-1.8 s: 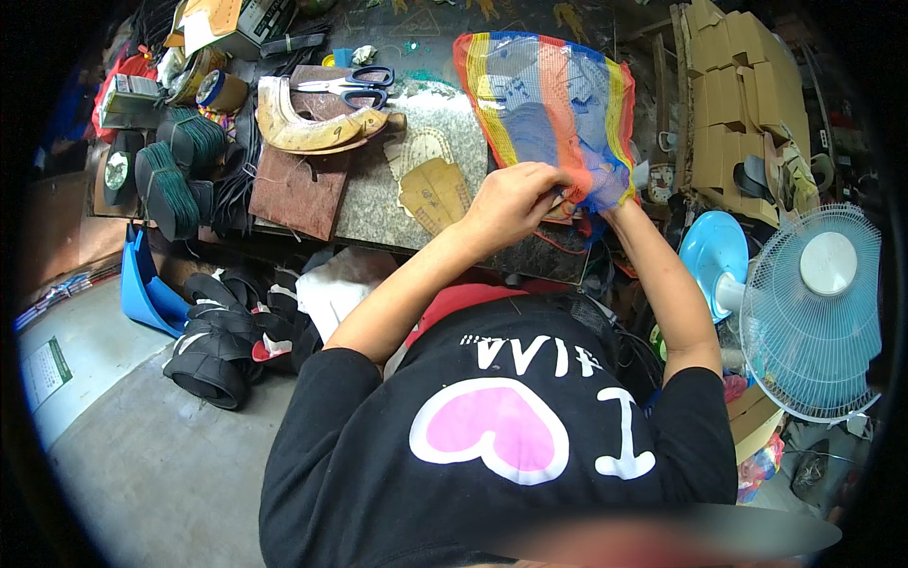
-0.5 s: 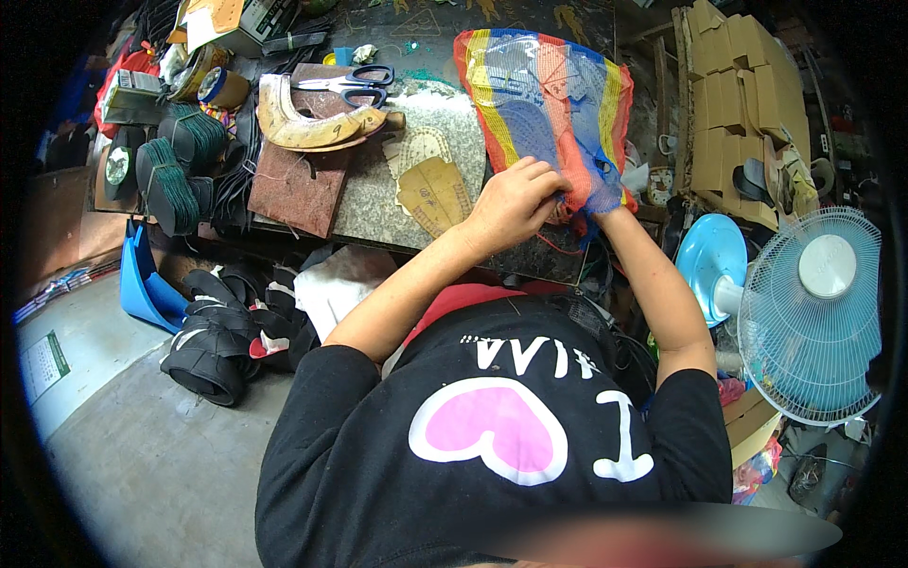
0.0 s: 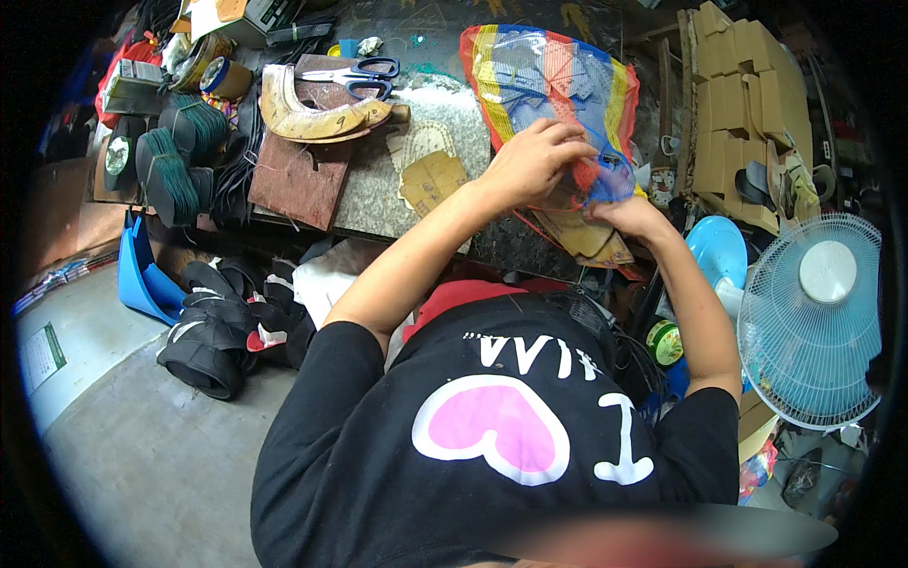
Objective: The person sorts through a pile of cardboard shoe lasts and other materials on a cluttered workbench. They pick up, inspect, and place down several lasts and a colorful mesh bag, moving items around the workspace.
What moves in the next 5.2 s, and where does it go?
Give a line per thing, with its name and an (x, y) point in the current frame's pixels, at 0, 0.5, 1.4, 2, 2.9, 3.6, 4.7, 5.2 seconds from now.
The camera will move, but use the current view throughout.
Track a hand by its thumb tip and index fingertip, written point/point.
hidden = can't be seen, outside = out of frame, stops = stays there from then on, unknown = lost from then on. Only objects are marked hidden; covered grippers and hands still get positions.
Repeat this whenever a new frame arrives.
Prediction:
colorful striped mesh bag: (553, 102) (549, 99) (533, 92) stops
stack of tan rounded cardboard templates: (585, 236) (628, 191) (524, 146) (501, 133) (525, 118) (521, 131) (494, 113) (495, 111)
left hand: (565, 161)/(590, 146) (556, 183)/(573, 154) (491, 139)/(521, 135) (481, 157)/(494, 139) (512, 178)/(505, 134) (519, 148)/(532, 136) (485, 129)/(487, 111) (497, 132)/(495, 110)
right hand: (583, 212)/(577, 175) (647, 208)/(636, 163) (555, 142)/(541, 130) (532, 148)/(537, 115) (510, 142)/(515, 123) (538, 130)/(540, 108) (562, 129)/(560, 117) (556, 135)/(553, 122)

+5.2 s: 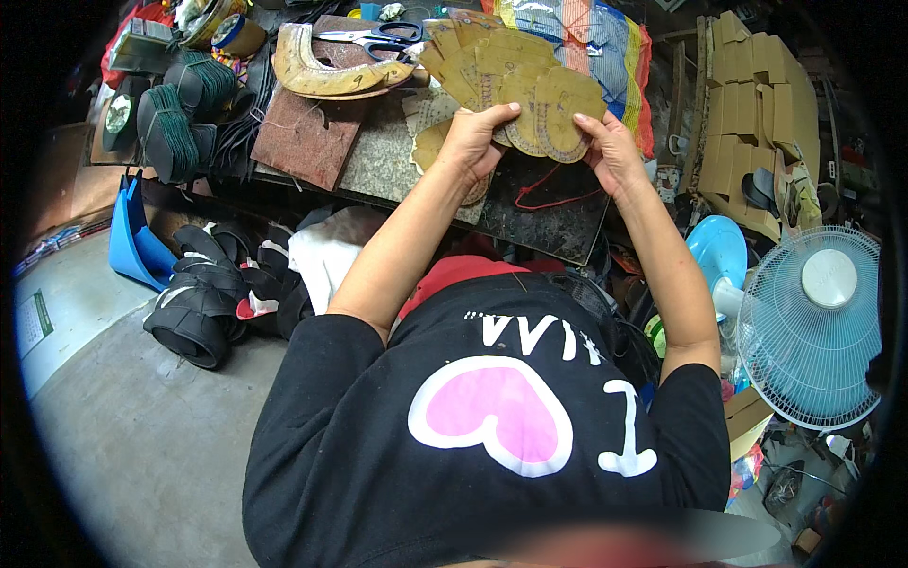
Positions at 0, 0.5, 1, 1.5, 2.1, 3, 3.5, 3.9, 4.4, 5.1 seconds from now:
stack of tan rounded cardboard templates: (516, 85) (520, 86) (520, 86) (521, 85) (528, 88) (539, 105) (531, 105) (536, 99) (533, 103) (535, 109)
right hand: (575, 114)/(572, 102) (592, 110)/(591, 97) (591, 113)/(590, 97) (592, 111)/(594, 94) (602, 109)/(601, 93) (591, 111)/(592, 94) (590, 115)/(601, 98) (600, 112)/(600, 95) (617, 108)/(615, 93) (582, 114)/(581, 98)

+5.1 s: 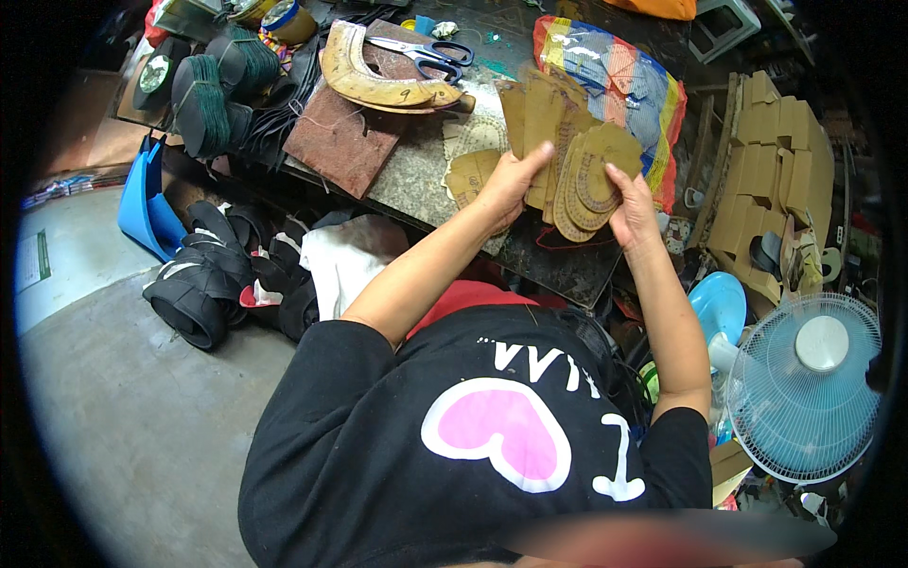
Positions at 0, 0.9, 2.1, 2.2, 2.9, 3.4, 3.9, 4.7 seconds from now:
stack of tan rounded cardboard templates: (570, 153) (579, 159) (545, 141) (543, 118) (491, 92) (489, 74) stops
single tan rounded cardboard template: hidden hidden hidden hidden (581, 167) (588, 162) (589, 142) (531, 99)
left hand: (538, 139)/(552, 137) (548, 150)/(549, 142) (532, 143)/(510, 108) (514, 146)/(499, 112) (503, 182)/(509, 168) (530, 194)/(540, 181) (543, 162)/(529, 122) (504, 114)/(495, 92)
right hand: (612, 163)/(612, 147) (621, 161)/(628, 144) (576, 138)/(584, 112) (568, 115)/(576, 94) (528, 85)/(545, 52) (603, 165)/(614, 132) (588, 155)/(597, 113) (571, 163)/(567, 140)

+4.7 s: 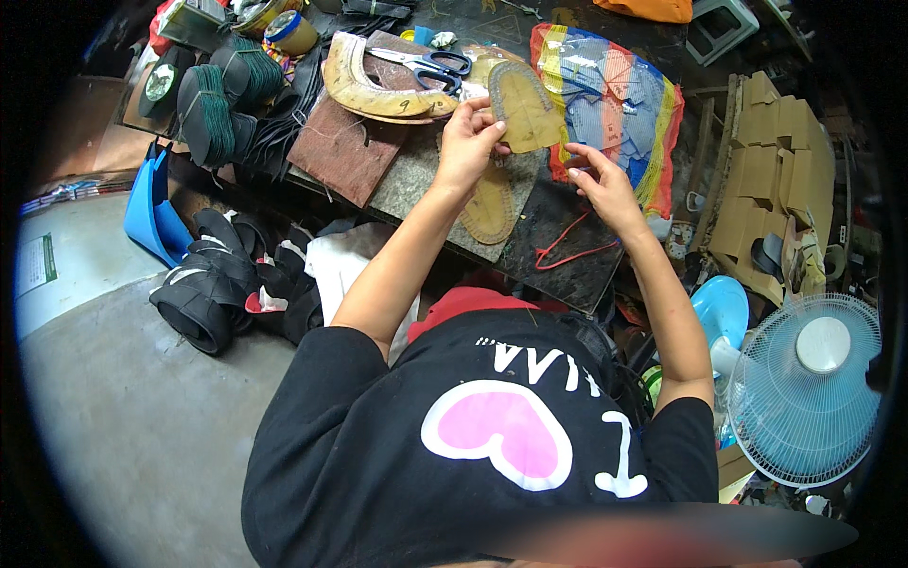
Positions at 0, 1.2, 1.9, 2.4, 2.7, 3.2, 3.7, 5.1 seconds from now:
single tan rounded cardboard template: (525, 108) (507, 88) stops
stack of crescent-shaped cardboard templates: (366, 97) (366, 97) (378, 110) (436, 103) (445, 105) (448, 117) (468, 121) (362, 97)
left hand: (503, 123)/(493, 101) (391, 132)/(374, 123) (392, 116)/(402, 101) (419, 119)/(419, 101) (428, 117)/(422, 104) (428, 115)/(426, 105) (417, 128)/(436, 120) (466, 140)/(463, 106)
right hand: (570, 170)/(565, 147) (423, 129)/(407, 75) (453, 152)/(434, 118) (485, 114)/(484, 96) (497, 105)/(493, 94) (490, 106)/(484, 95) (512, 93)/(506, 82) (628, 176)/(625, 157)

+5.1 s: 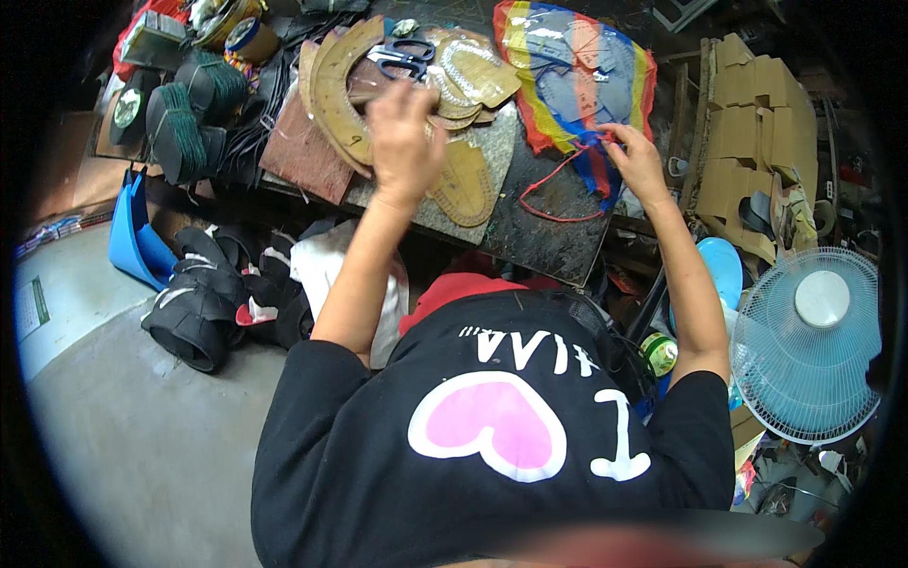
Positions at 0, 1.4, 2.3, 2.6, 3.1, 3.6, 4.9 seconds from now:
single crescent-shaped cardboard template: hidden hidden (625, 138) (690, 105) (524, 103) (521, 117) (355, 88)
left hand: (437, 124)/(429, 90) (609, 141)/(612, 128) (578, 84)/(587, 72) (561, 96)/(564, 84) (505, 99)/(537, 100) (514, 129)/(526, 110) (583, 155)/(585, 127)
right hand: (606, 144)/(601, 126) (611, 103)/(606, 89) (641, 152)/(628, 126) (718, 147)/(704, 109) (586, 171)/(565, 151) (583, 173)/(585, 155) (596, 162)/(605, 135)

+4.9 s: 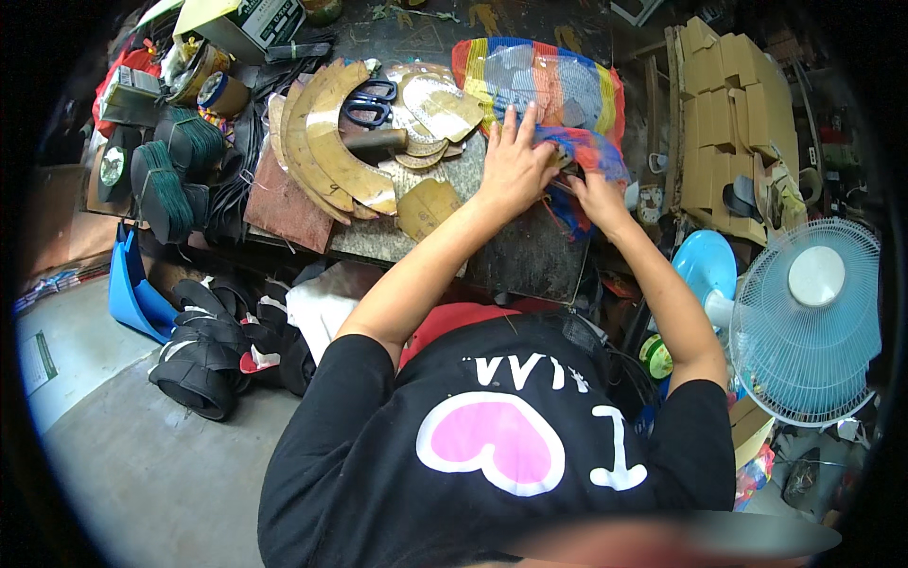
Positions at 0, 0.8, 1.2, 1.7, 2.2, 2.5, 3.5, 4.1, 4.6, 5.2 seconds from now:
stack of off-white perforated templates: hidden hidden hidden hidden hidden hidden (596, 166) (615, 181) (467, 150) (439, 144)
left hand: (556, 172)/(554, 144) (555, 157)/(552, 122) (563, 181)/(570, 144) (549, 200)/(557, 158) (554, 194)/(546, 144) (588, 200)/(593, 169) (560, 92)/(540, 78) (522, 107)/(517, 96) (464, 147)/(444, 120) (432, 134)/(386, 84)
right hand: (571, 176)/(576, 147) (565, 136)/(567, 129) (583, 134)/(589, 112) (584, 108)/(585, 95) (577, 121)/(564, 108) (587, 101)/(573, 84) (605, 175)/(604, 133) (643, 172)/(634, 126) (523, 161)/(522, 128) (583, 147)/(574, 133)

